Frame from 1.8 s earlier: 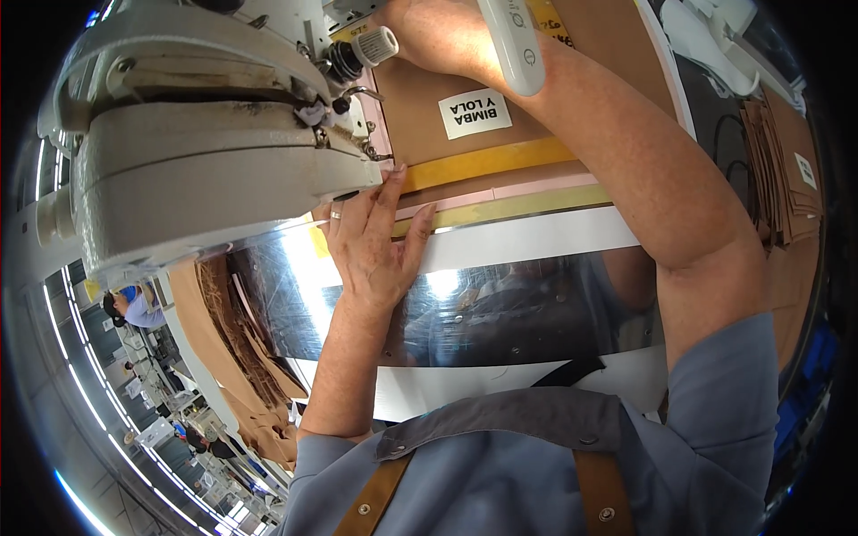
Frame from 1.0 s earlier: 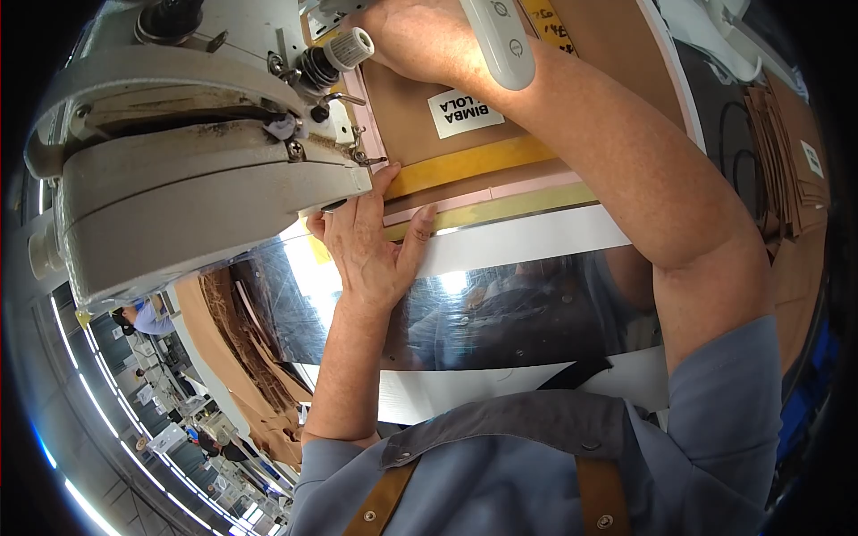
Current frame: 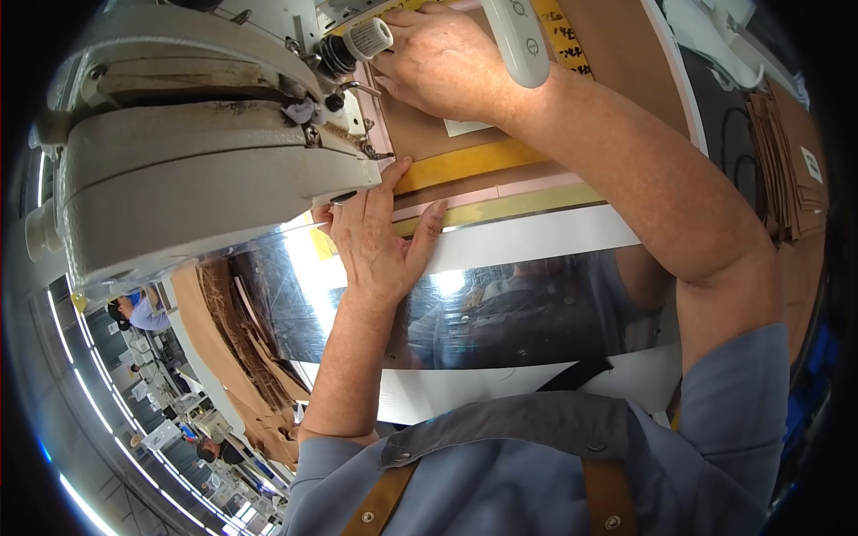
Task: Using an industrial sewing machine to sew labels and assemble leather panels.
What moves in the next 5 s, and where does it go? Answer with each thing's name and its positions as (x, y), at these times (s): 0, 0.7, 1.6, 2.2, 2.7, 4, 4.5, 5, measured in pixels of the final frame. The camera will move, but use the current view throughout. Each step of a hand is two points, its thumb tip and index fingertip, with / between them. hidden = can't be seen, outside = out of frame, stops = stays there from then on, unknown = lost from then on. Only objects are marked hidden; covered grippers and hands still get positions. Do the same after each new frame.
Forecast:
brown leather panel with white label: (466, 88) (470, 83) (467, 84) (475, 85) (476, 87) (475, 82) (475, 113) (489, 146)
yellow rectangular sewing template frame: (483, 158) (482, 157) (484, 155) (490, 150) (490, 150) (494, 151) (498, 189) (509, 224)
left hand: (438, 206)/(404, 162) (437, 197)/(397, 162) (449, 202)/(410, 159) (481, 208)/(423, 156) (489, 200)/(414, 152) (490, 207)/(427, 161) (484, 246)/(439, 186) (487, 281)/(446, 219)
right hand: (399, 75)/(399, 59) (391, 98)/(395, 64) (404, 124)/(383, 51) (424, 135)/(406, 62) (416, 118)/(402, 61) (414, 114)/(403, 57) (421, 116)/(406, 84) (432, 141)/(410, 107)

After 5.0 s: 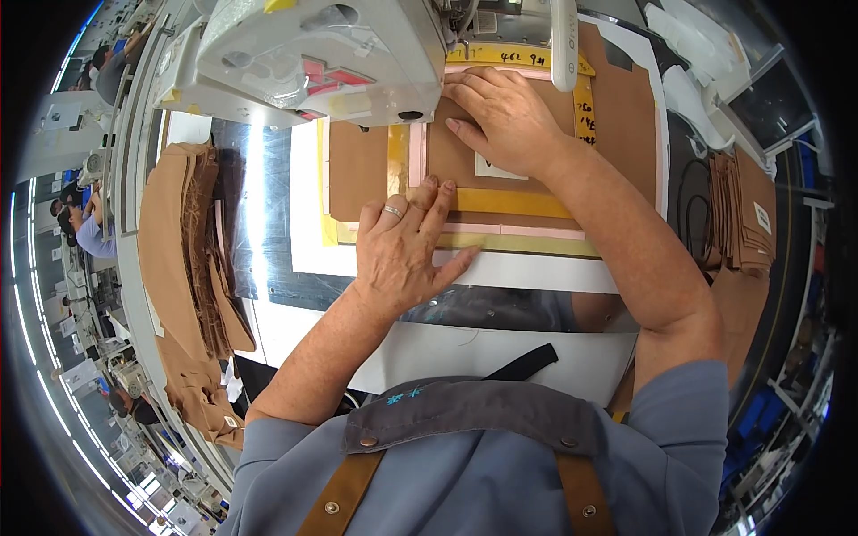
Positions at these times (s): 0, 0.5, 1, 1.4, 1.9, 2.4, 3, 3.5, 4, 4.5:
brown leather panel with white label: (499, 137) (498, 162) (498, 180) stops
yellow rectangular sewing template frame: (497, 202) (496, 229) (497, 251) stops
left hand: (468, 247)/(450, 183) (463, 273)/(449, 210) (460, 291)/(448, 231) (444, 196)/(433, 147) (438, 189)/(429, 134) (436, 188)/(427, 136) (470, 215)/(459, 153) (509, 230)/(521, 204) (514, 230)/(523, 204) (544, 200)/(552, 144)
right hand: (452, 122)/(443, 91) (451, 149)/(439, 113) (452, 172)/(441, 134) (449, 177)/(438, 135) (469, 178)/(464, 138) (554, 184)/(566, 150) (569, 148)/(576, 132) (564, 135)/(573, 127) (566, 127)/(573, 123) (567, 122)/(569, 121)

